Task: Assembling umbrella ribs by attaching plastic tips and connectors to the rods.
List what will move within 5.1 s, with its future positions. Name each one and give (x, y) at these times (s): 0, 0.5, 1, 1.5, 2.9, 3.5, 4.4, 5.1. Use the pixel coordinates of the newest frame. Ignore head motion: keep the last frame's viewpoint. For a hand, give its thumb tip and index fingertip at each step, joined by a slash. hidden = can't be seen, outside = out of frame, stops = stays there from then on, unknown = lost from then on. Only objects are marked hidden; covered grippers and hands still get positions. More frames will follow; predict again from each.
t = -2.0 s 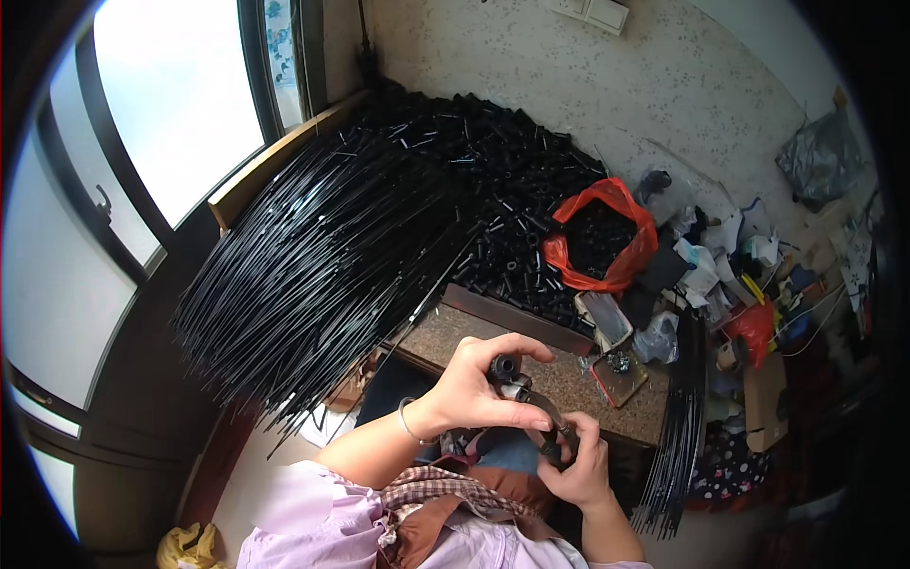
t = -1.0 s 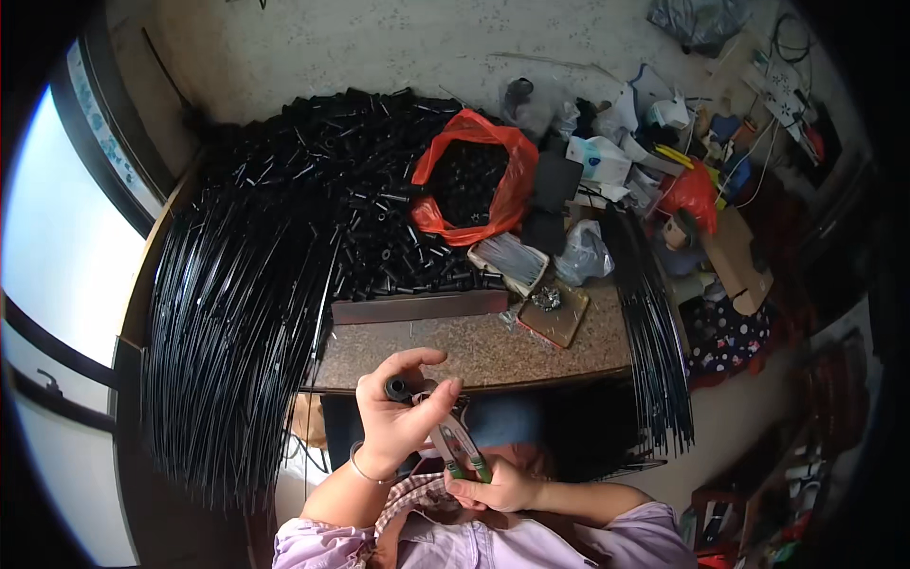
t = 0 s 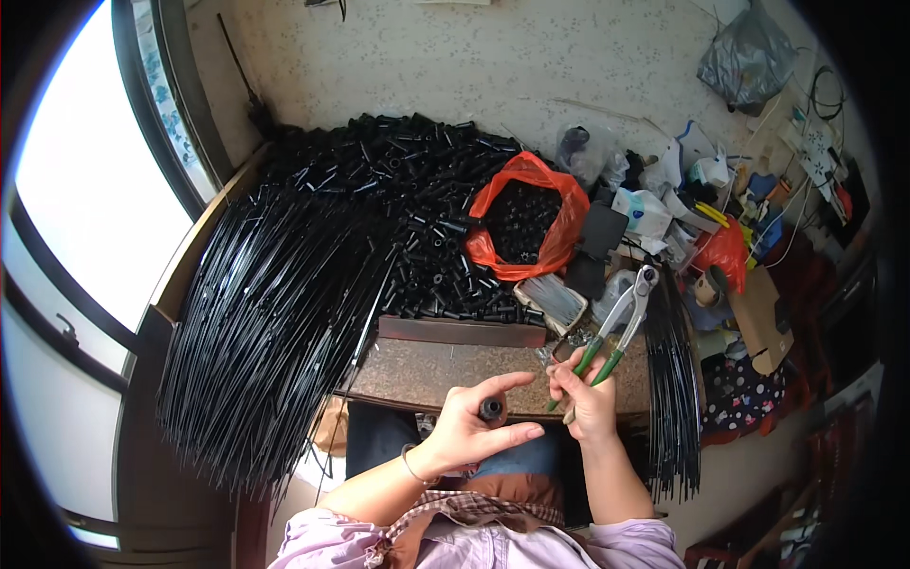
green-handled pliers: (611, 337) (599, 382) (604, 413) (494, 453) (485, 455) (496, 419) (534, 385) (534, 385)
black umbrella rib assembly with hub: (489, 414) (484, 441) (491, 448) (423, 411) (403, 429) (414, 418) (449, 487) (664, 354)
left hand: (534, 432)/(529, 377) (538, 460)/(518, 382) (536, 480)/(535, 385) (485, 440)/(468, 358) (471, 450)/(442, 401) (464, 412)/(451, 377) (255, 501)/(293, 417) (454, 437)/(445, 409)
right hand: (559, 370)/(572, 361) (508, 442)/(532, 420) (504, 452)/(535, 417) (506, 493)/(491, 480) (495, 480)/(489, 442) (503, 455)/(503, 418) (491, 489)/(501, 439) (645, 371)/(667, 353)

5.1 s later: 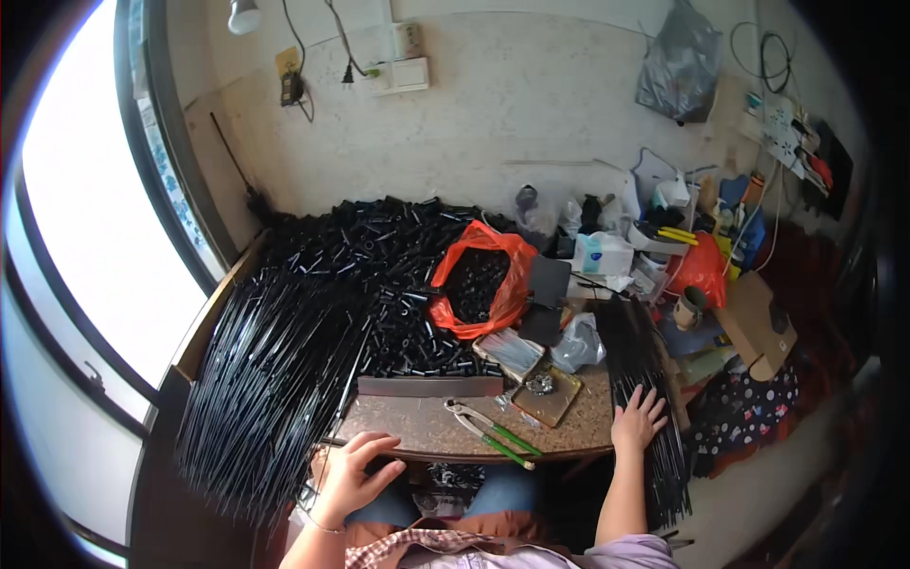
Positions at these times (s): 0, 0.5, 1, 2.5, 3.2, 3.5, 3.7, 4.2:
black umbrella rib assembly with hub: (640, 391) (635, 364) hidden hidden hidden hidden hidden hidden
bundle of black umbrella ribs: hidden hidden (247, 358) (322, 257) (399, 344) (448, 350) (435, 340) (475, 359)
small bunch of black umbrella ribs: hidden hidden hidden hidden hidden hidden (252, 369) (229, 323)
left hand: (405, 465)/(398, 442) (288, 414)/(289, 406) (248, 372)/(244, 372) (336, 259)/(348, 277) (372, 328)/(412, 321) (327, 377)/(324, 372) (258, 381)/(258, 381) (231, 325)/(240, 331)
right hand: (623, 410)/(645, 390) (624, 406)/(650, 383) (517, 433)/(524, 418) (505, 432)/(505, 416) (422, 469)/(414, 447) (465, 444)/(461, 438) (456, 439)/(450, 433) (477, 443)/(472, 437)

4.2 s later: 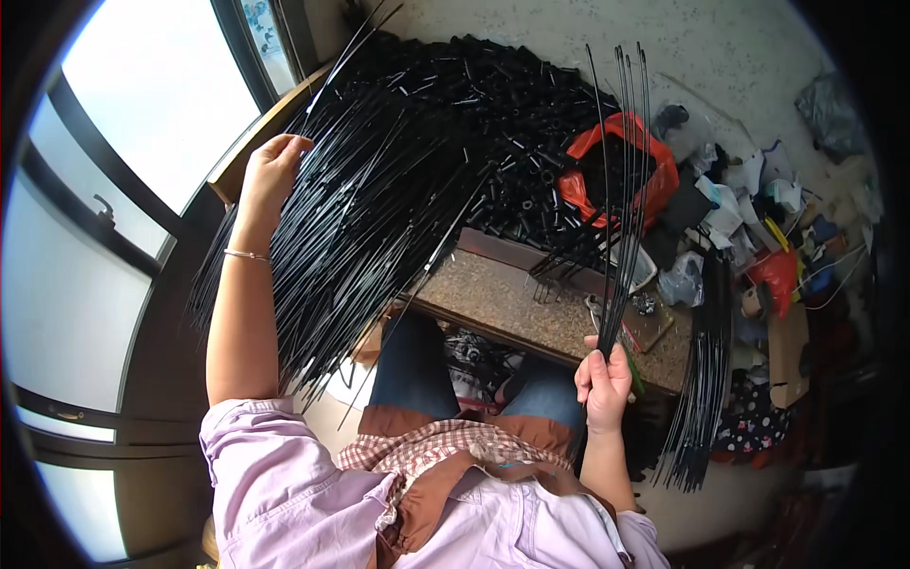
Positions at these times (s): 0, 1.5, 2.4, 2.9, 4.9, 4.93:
bundle of black umbrella ribs: (623, 256) (549, 308) (534, 304) (536, 311) (551, 291) (551, 292)
left hand: (301, 138)/(311, 147) (536, 350)/(543, 293) (540, 355)/(556, 341) (539, 357)/(545, 343) (584, 325)/(589, 315) (584, 325)/(589, 316)
right hand: (598, 351)/(589, 341) (670, 311)/(578, 321) (595, 308)/(540, 307) (557, 335)/(556, 312) (638, 330)/(635, 326) (638, 331)/(634, 326)

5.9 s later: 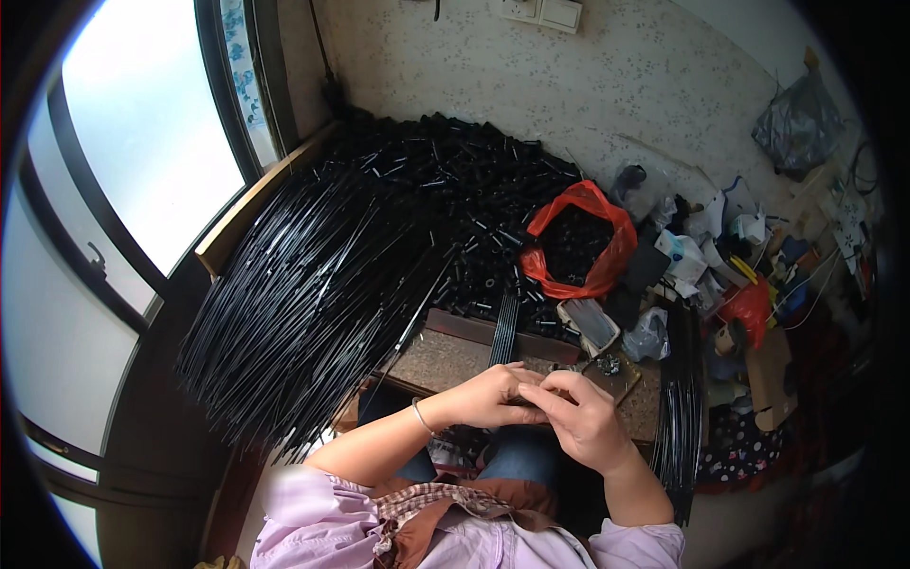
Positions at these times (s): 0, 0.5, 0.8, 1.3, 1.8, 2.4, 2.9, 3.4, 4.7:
bundle of black umbrella ribs: (499, 377) (487, 407) (484, 404) (483, 404) (484, 404) (485, 405) (484, 409) (484, 404) (483, 415)
thin metal wire: hidden hidden (583, 319) (520, 336) (514, 333) (529, 336) (521, 336) stops
left hand: (537, 424)/(546, 406) (483, 437)/(505, 389) (472, 439)/(498, 392) (474, 439)/(497, 392) unknown
right hand: (549, 406)/(534, 390) (556, 324)/(552, 327) (588, 326)/(588, 324) (533, 339)/(529, 336) (531, 339)/(525, 335) (548, 344)/(546, 339) (544, 347)/(537, 340) (537, 337)/(530, 331) (540, 340)/(535, 337)

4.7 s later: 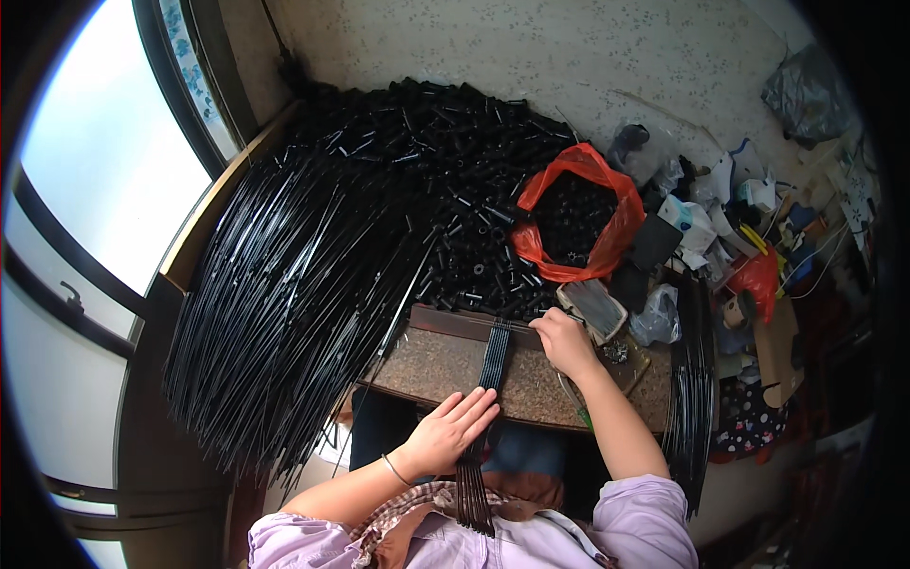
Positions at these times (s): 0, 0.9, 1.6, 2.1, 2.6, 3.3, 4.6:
bundle of black umbrella ribs: (481, 418) (480, 420) (481, 424) (482, 421) (480, 420) (479, 422) (434, 384)
left hand: (466, 450)/(496, 405) (463, 450)/(496, 405) (466, 450)/(497, 405) (468, 446)/(497, 402) (467, 446)/(497, 403) (469, 452)/(496, 404) (420, 344)/(444, 362)
right hand: (540, 329)/(533, 326) (528, 324)/(526, 322) (552, 333)/(545, 329) (541, 324)/(536, 321) (551, 329)/(546, 326) (525, 323)/(522, 319) (515, 412)/(464, 407)

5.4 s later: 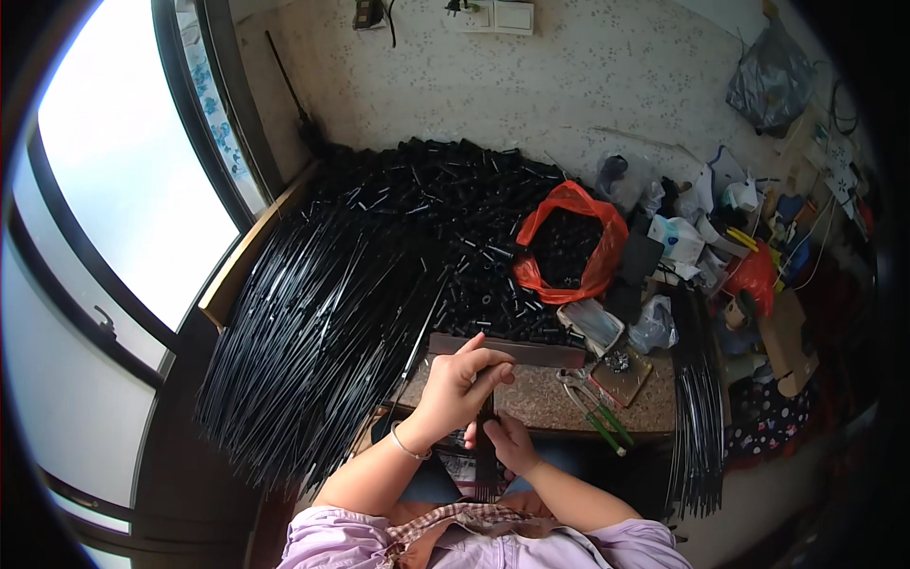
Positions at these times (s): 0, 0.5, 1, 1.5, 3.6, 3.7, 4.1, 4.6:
bundle of black umbrella ribs: (486, 434) (506, 456) (508, 459) (509, 474) (493, 496) (493, 496) (495, 491) (492, 498)
black plastic runner tube: hidden (506, 265) (463, 306) (474, 395) (460, 436) (463, 440) (473, 438) (455, 432)
left hand: (514, 383)/(517, 363) (516, 282)/(501, 264) (463, 308)/(460, 297) (480, 385)/(476, 378) (493, 444)/(493, 425) (496, 444)/(495, 425) (493, 440)/(492, 426) (482, 449)/(487, 440)
right hand: (485, 423)/(475, 422) (517, 408)/(509, 403) (522, 410)/(517, 409) (532, 421)/(527, 419) (502, 440)/(503, 437) (505, 439)/(506, 436) (509, 435)/(501, 431) (500, 450)/(480, 444)

